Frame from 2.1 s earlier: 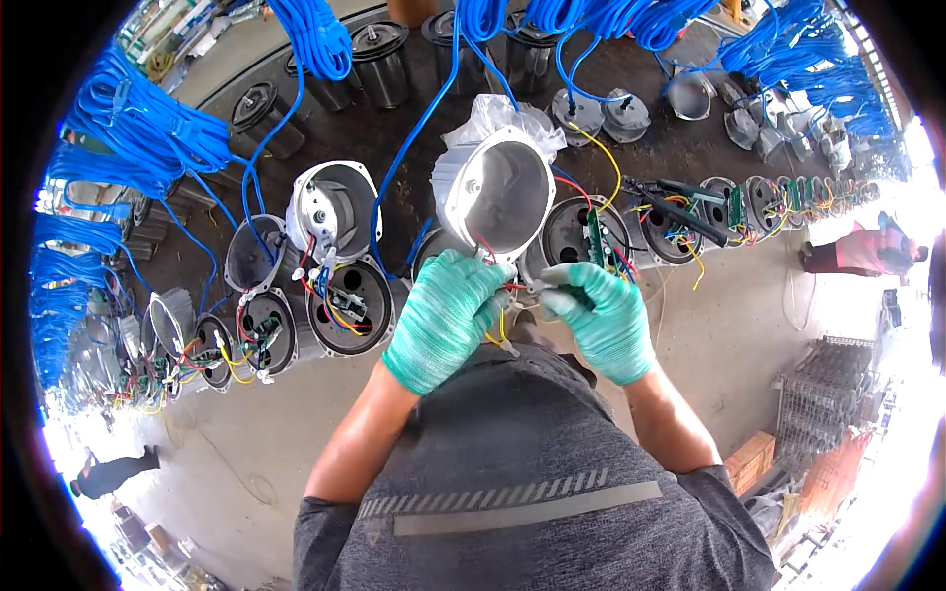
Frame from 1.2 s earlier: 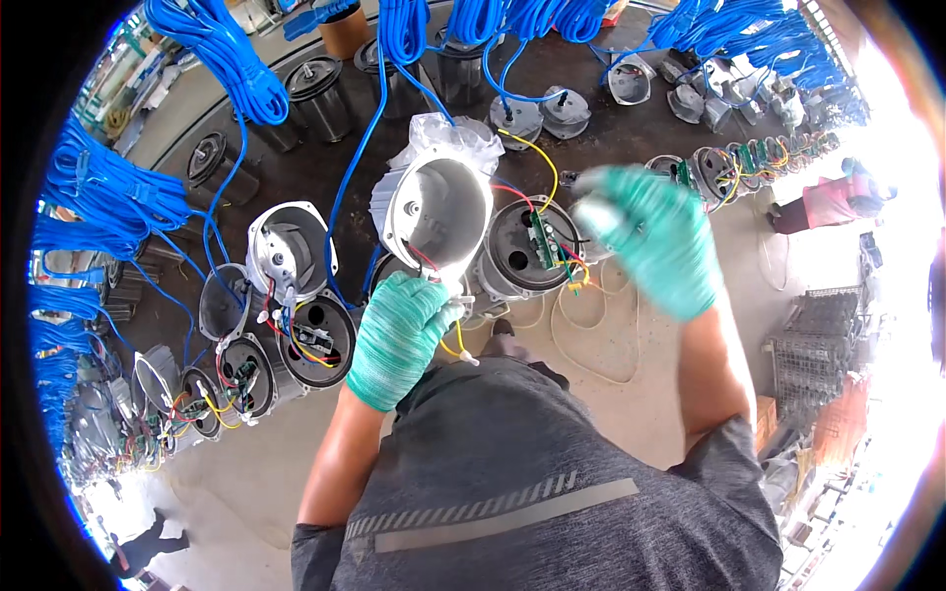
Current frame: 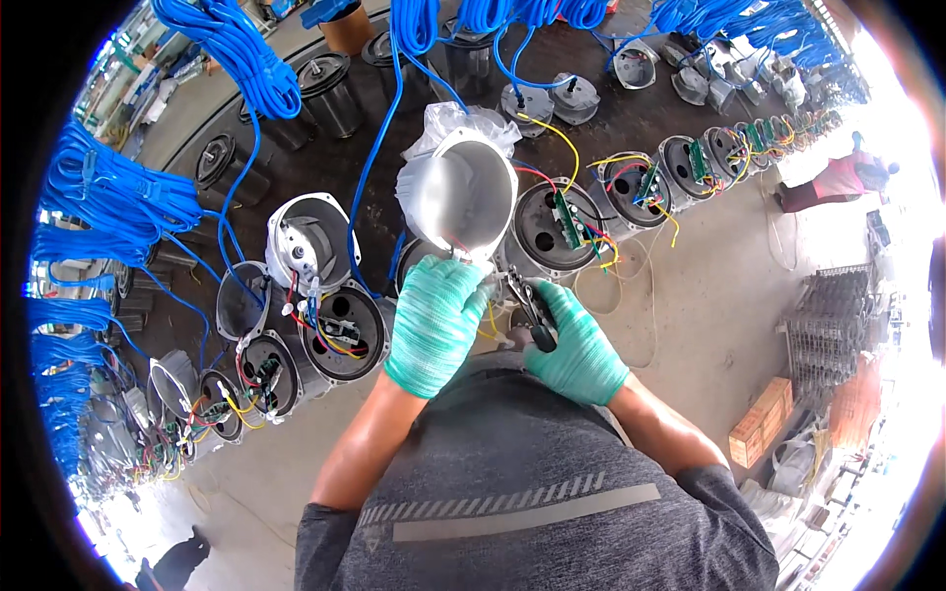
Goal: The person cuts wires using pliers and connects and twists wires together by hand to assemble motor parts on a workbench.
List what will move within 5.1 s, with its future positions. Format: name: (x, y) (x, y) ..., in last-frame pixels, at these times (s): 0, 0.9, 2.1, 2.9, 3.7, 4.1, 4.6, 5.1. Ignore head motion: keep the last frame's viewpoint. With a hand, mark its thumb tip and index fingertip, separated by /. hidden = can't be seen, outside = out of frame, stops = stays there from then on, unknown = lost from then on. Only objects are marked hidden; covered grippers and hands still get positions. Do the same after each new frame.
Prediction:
dark-handled pliers: (528, 307) (515, 304) (649, 176) (672, 161) (679, 163) (705, 160) stops
grey metal motor cover: (464, 195) (466, 194) (428, 204) (392, 190) (413, 184) stops
left hand: (481, 289)/(484, 267) (480, 285)/(486, 262) (454, 285)/(448, 276) (356, 200)/(341, 162) (406, 208)/(399, 160) (509, 227)/(511, 198) (494, 244)/(500, 219) (493, 275)/(499, 243)
right hand: (532, 345)/(532, 285) (512, 341)/(516, 293) (657, 239)/(645, 162) (683, 184)/(664, 139) (680, 168)/(663, 129) (542, 141)/(540, 128) (557, 116)/(566, 85) (528, 113)/(521, 115)

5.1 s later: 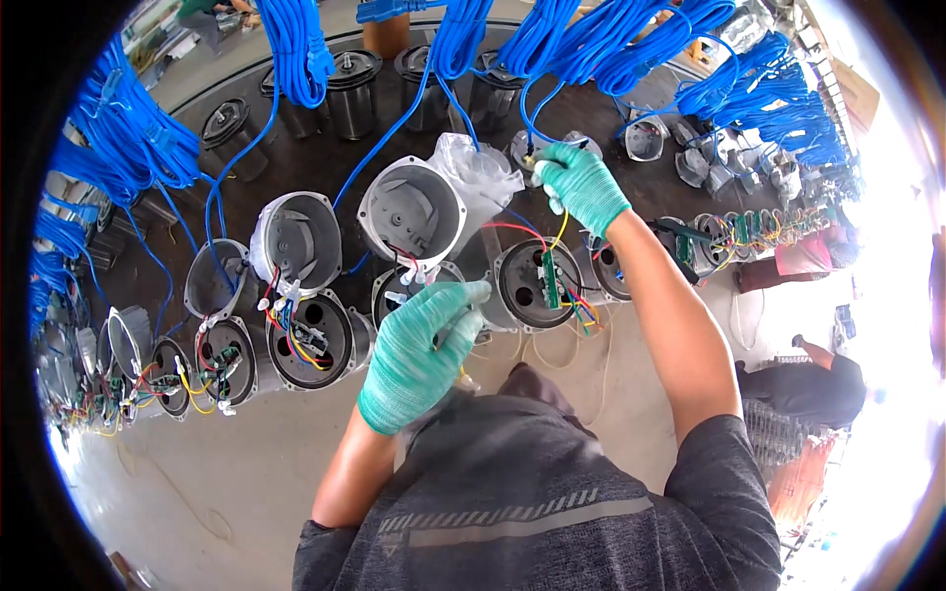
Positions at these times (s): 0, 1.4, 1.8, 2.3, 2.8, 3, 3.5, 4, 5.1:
left hand: (470, 321)/(482, 291) (456, 357)/(450, 328) (481, 346)/(477, 312) (568, 337)/(564, 311) (538, 359)/(555, 336) (530, 375)/(542, 354) (552, 331)/(549, 328) (552, 360)/(553, 353) (536, 333)/(534, 310)
right hand: (535, 167)/(527, 167) (477, 180)/(471, 192) (475, 200)/(457, 176) (592, 326)/(577, 301) (571, 335)/(557, 321) (580, 320)/(570, 310) (575, 330)/(573, 315) (580, 326)/(579, 306) (610, 199)/(600, 176)

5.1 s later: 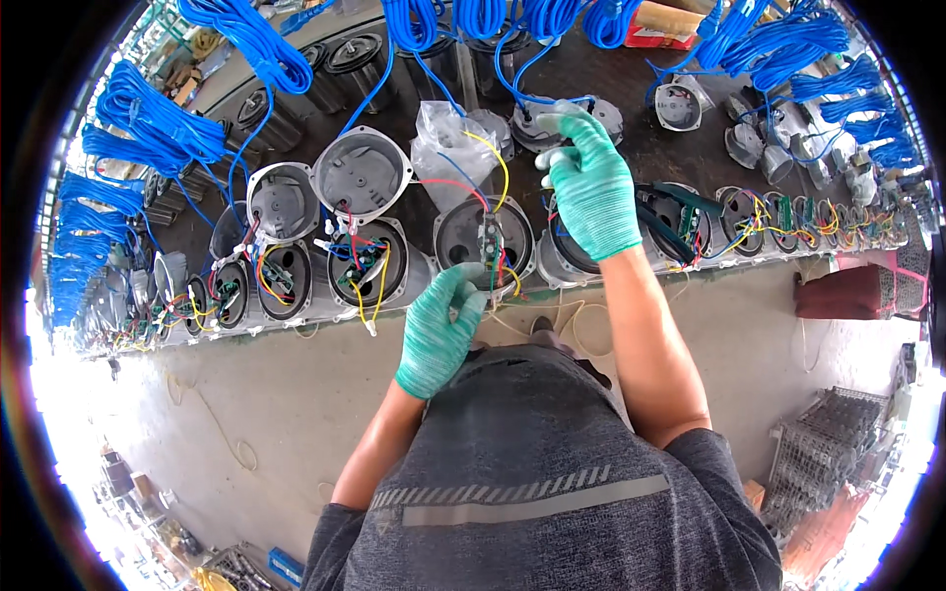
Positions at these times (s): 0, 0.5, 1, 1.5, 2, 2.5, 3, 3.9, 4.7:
long yellow wire: (503, 165) (503, 165) (503, 165) (503, 165) (512, 189) (494, 220) (498, 229) (488, 220) (483, 221)
left hand: (476, 296)/(478, 272) (488, 298)/(489, 270) (464, 314)/(468, 287) (463, 292)/(462, 269) (472, 253)/(485, 246) (491, 254)/(499, 237) (495, 250)/(503, 231) (496, 259)/(500, 240) (490, 261)/(493, 246)
right hand: (560, 150)/(542, 124) (517, 296)/(515, 270) (496, 342)/(495, 329) (460, 289)/(457, 284) (473, 146)/(488, 135) (507, 266)/(510, 268) (539, 250)/(521, 244) (516, 252)/(521, 249) (505, 250)/(514, 272)

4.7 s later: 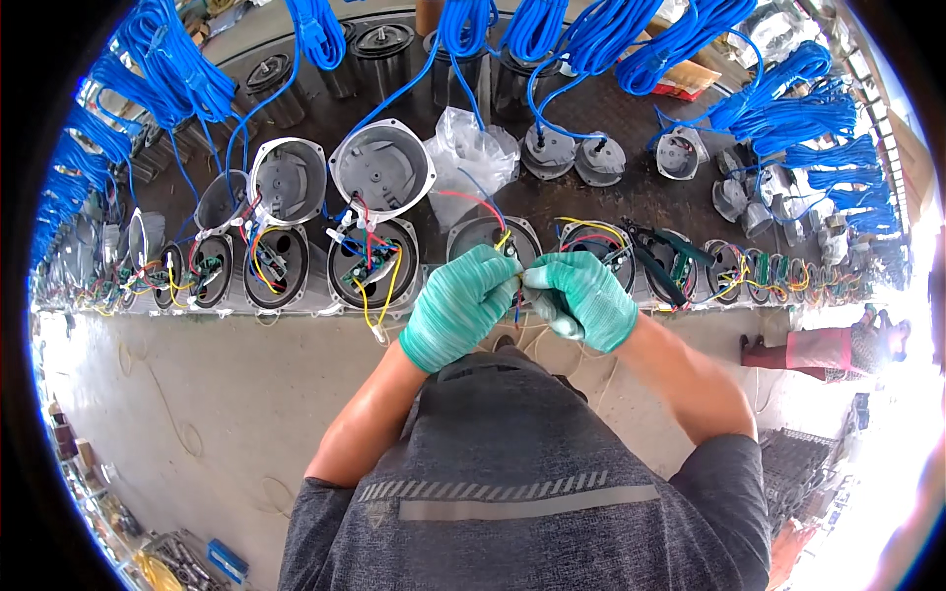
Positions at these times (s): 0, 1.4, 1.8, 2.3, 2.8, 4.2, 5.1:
dark-handled pliers: (659, 257) (659, 257) hidden hidden hidden (657, 235) (550, 285)
right hand: (527, 273)/(530, 295) (525, 227)/(515, 212) (462, 169)/(458, 165) (469, 159)/(465, 145) (551, 210)/(538, 200) (672, 271)/(666, 210) (570, 320)/(558, 262)

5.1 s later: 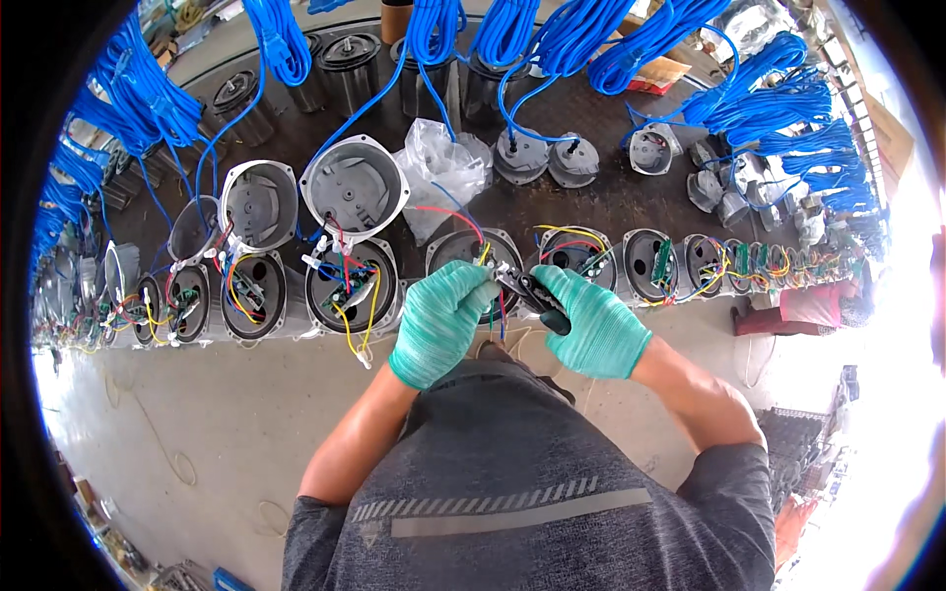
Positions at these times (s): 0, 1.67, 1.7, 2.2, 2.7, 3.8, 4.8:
dark-handled pliers: (532, 295) (605, 257) stops
long yellow wire: (483, 254) (473, 277) (472, 276) (468, 276) (472, 279) hidden hidden
bunch of short coloured wires: (501, 315) (501, 315) (501, 315) (501, 315) (518, 302) (512, 295) (502, 312)
thin blue wire: (455, 202) (455, 202) (455, 202) (455, 202) hidden (523, 256) (520, 279)
left hand: (493, 291)/(489, 279) (444, 278)/(449, 266) (443, 278)/(449, 266) (433, 277)/(441, 255) (463, 181)/(455, 178) (514, 265)/(519, 249) (505, 292)/(510, 279)
right hand: (554, 328)/(537, 271) (582, 241)/(602, 205) (583, 234)/(604, 198) (527, 335)/(514, 303) (537, 327)/(533, 313) (551, 283)/(545, 266) (526, 285)/(524, 295)

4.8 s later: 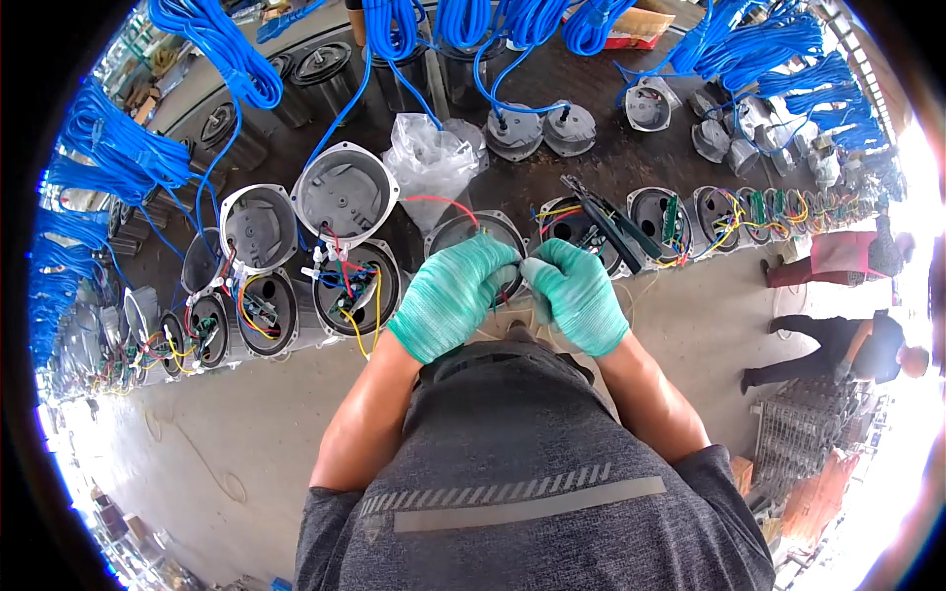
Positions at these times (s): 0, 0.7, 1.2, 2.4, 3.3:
right hand: (527, 264)/(527, 273) (518, 262)/(518, 282) (528, 272)/(532, 261) (531, 260)/(533, 246) (532, 253)/(550, 273)

